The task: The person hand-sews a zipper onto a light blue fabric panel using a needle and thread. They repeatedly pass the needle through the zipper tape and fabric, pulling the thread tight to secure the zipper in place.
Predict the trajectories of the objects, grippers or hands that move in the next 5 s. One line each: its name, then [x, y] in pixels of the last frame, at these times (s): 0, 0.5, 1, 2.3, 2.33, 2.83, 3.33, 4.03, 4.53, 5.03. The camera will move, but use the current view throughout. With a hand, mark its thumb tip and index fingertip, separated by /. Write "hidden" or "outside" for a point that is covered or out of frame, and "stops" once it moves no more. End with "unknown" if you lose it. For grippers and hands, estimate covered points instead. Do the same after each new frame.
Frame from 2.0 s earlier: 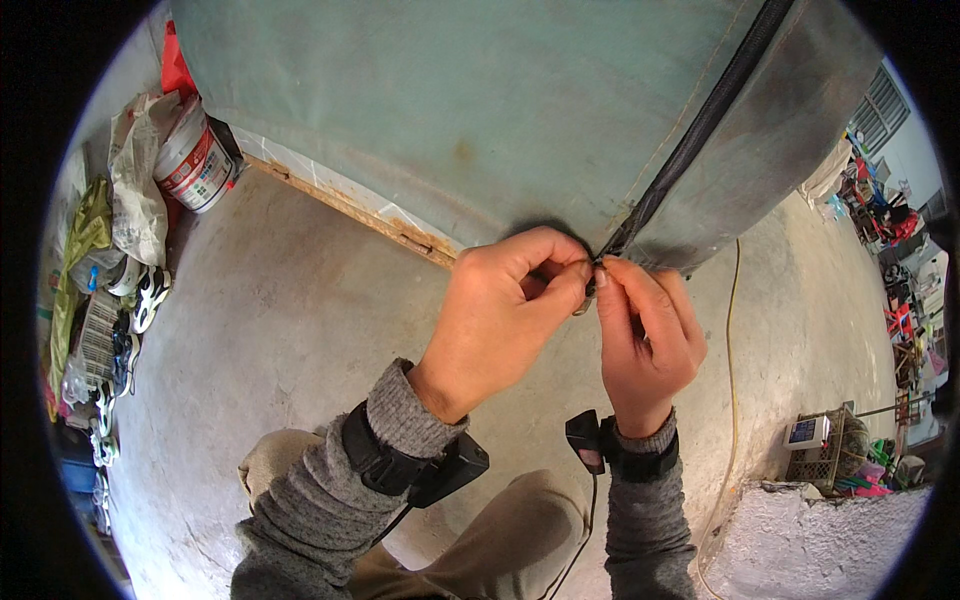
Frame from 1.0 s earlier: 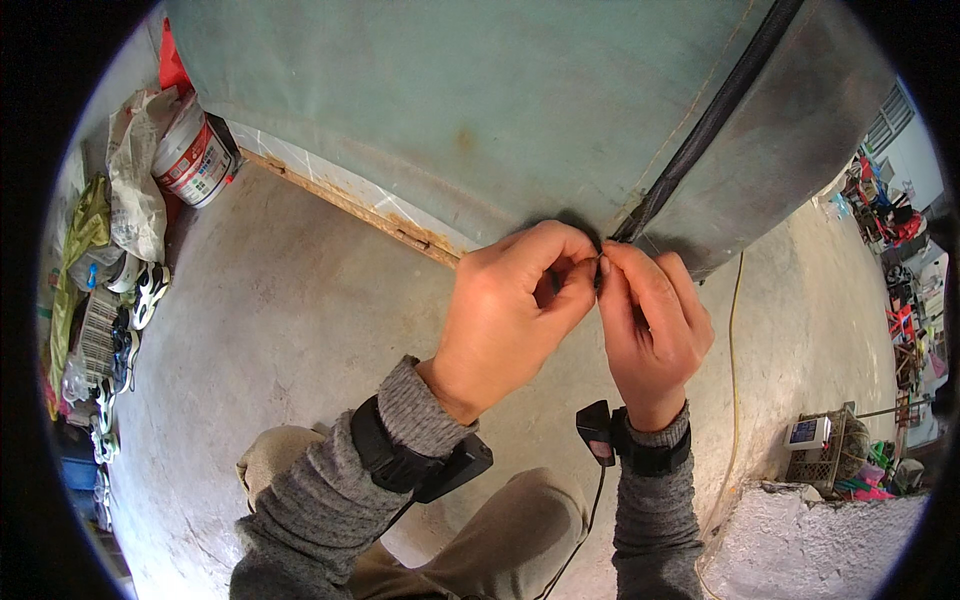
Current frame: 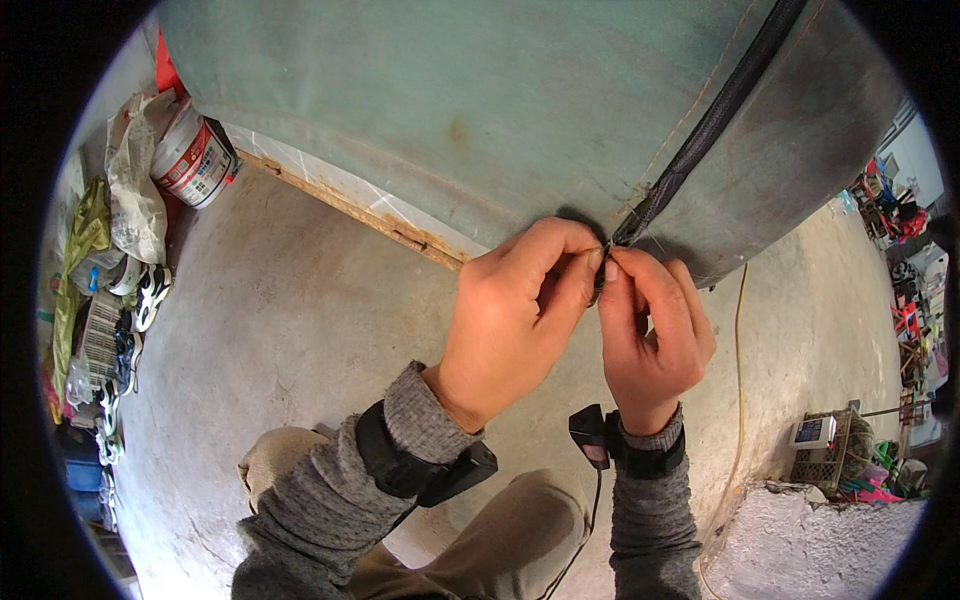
light blue fabric panel with black zipper: [530, 115] [531, 115] [546, 69] [558, 55] [556, 59] [528, 80] [520, 91] [532, 111] [538, 93] [537, 97]
needle and pale thread: [606, 250] [612, 272] [606, 264] [590, 287] [588, 289] [581, 303] [588, 290] [596, 271] [604, 252] [607, 270]
left hand: [585, 258]/[582, 253] [589, 263]/[590, 272] [591, 265]/[592, 274] [568, 284]/[576, 288] [568, 287]/[576, 290] [568, 314]/[561, 305] [570, 307]/[563, 294] [583, 291]/[566, 273] [575, 267]/[568, 252] [580, 256]/[586, 268]
right hand: [613, 265]/[623, 250] [619, 280]/[630, 275] [609, 275]/[614, 271] [598, 295]/[612, 279] [598, 298]/[612, 281] [595, 304]/[601, 282] [604, 293]/[596, 263] [610, 272]/[602, 253] [614, 258]/[612, 238] [613, 279]/[618, 257]

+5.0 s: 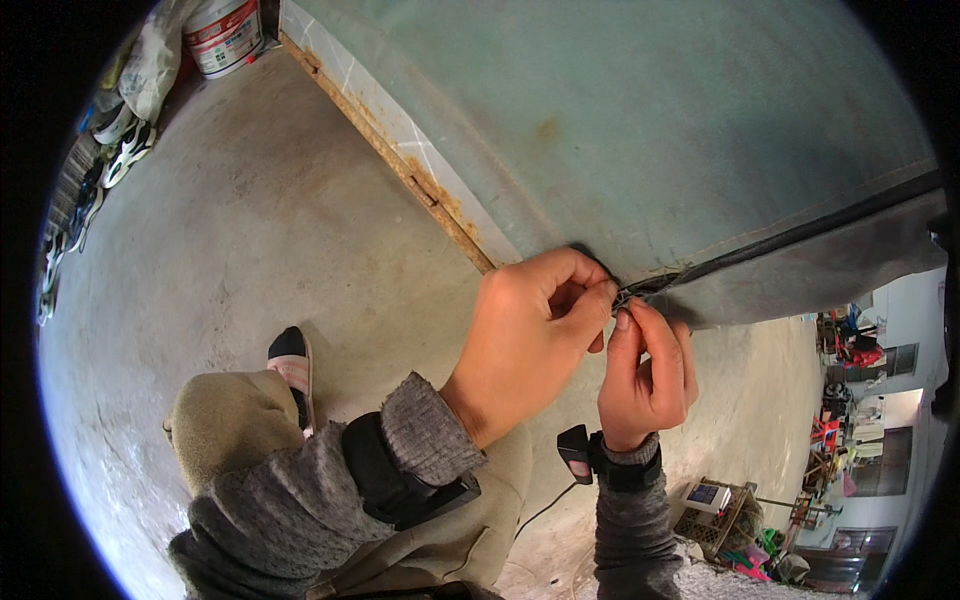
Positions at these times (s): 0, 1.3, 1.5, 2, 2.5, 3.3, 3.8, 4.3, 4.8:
needle and pale thread: [622, 303] [597, 343] [601, 340] [612, 304] [614, 304] [614, 300] [617, 299] [617, 292] [621, 289]
left hand: [611, 285]/[607, 295] [607, 304]/[607, 317] [609, 307]/[607, 317] [600, 310]/[600, 317] [593, 311]/[592, 311] [594, 309]/[594, 298] [599, 309]/[595, 291] [596, 311]/[597, 286] [606, 302]/[606, 286]
right hand: [620, 311]/[636, 297] [599, 348]/[607, 340] [601, 349]/[605, 340] [619, 310]/[632, 299] [617, 312]/[629, 299] [619, 306]/[630, 289] [623, 301]/[630, 285] [627, 296]/[634, 283] [629, 294]/[635, 282]

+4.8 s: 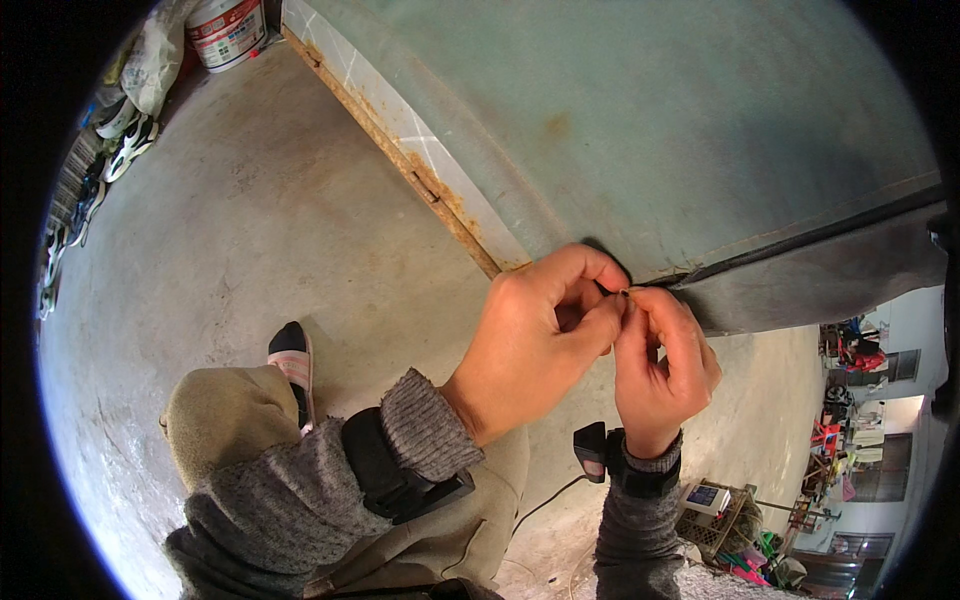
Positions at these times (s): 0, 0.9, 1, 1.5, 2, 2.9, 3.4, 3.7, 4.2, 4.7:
left hand: [611, 306]/[611, 289] [619, 288]/[621, 283] stops

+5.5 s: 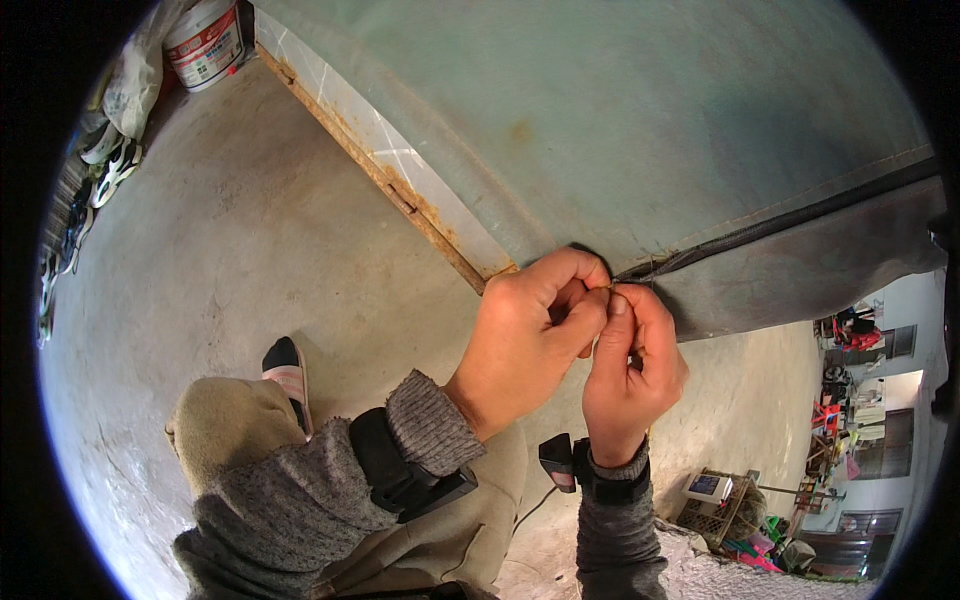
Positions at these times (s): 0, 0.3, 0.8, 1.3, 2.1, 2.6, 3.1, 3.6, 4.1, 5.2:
needle and pale thread: [612, 289] [613, 288] [613, 288] [621, 292] [626, 299] [629, 305] [629, 309] [622, 313] [622, 316] [586, 331]
left hand: [603, 296]/[601, 294] [601, 294]/[602, 293] [590, 290]/[591, 286] [597, 279]/[590, 278] [597, 279]/[576, 277] [598, 282]/[577, 280] [598, 291]/[573, 284] [598, 285]/[575, 281] [593, 287]/[577, 287] [593, 298]/[583, 320]
right hand: [613, 303]/[616, 290] [614, 296]/[615, 286] [614, 294]/[618, 288] [623, 306]/[625, 300] [639, 316]/[638, 311] [649, 324]/[647, 320] [634, 330]/[636, 324] [639, 337]/[636, 330] [635, 342]/[633, 335] [577, 348]/[603, 333]

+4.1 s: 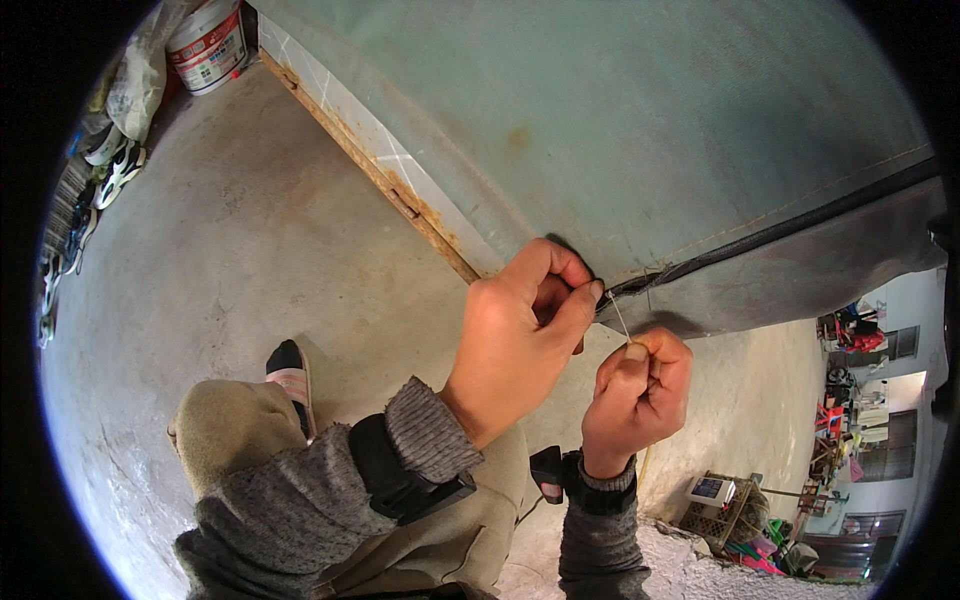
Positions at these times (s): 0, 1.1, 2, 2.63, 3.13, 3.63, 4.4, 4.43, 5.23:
needle and pale thread: [622, 319] [586, 334] [589, 332] [591, 330] [596, 339] [587, 341] [597, 315] [597, 315] [605, 303]
left hand: [593, 291]/[577, 292] [593, 302]/[584, 324] [575, 324]/[576, 328] [573, 321]/[575, 319] [588, 325]/[589, 330] [583, 323]/[585, 325] [575, 324]/[580, 322] [575, 324]/[580, 322] [582, 318]/[585, 296]
right hand: [636, 345]/[633, 339] [578, 352]/[604, 336] [590, 334]/[600, 327] [588, 337]/[600, 331] [588, 351]/[599, 344] [595, 339]/[606, 333] [599, 320]/[614, 314] [599, 320]/[613, 311] [609, 309]/[617, 292]

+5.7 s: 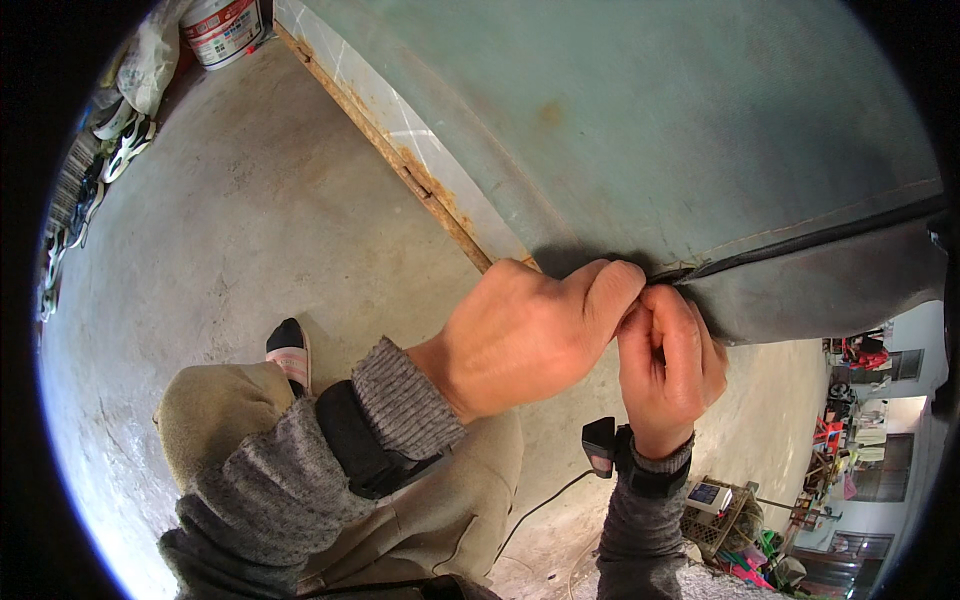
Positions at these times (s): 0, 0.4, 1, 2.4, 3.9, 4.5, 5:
light blue fabric panel with black zipper: [639, 138] [637, 136] [636, 128] [656, 118] stops
left hand: [606, 306]/[618, 280] [611, 283]/[613, 277] [636, 269]/[627, 271] [626, 280]/[631, 276] stops

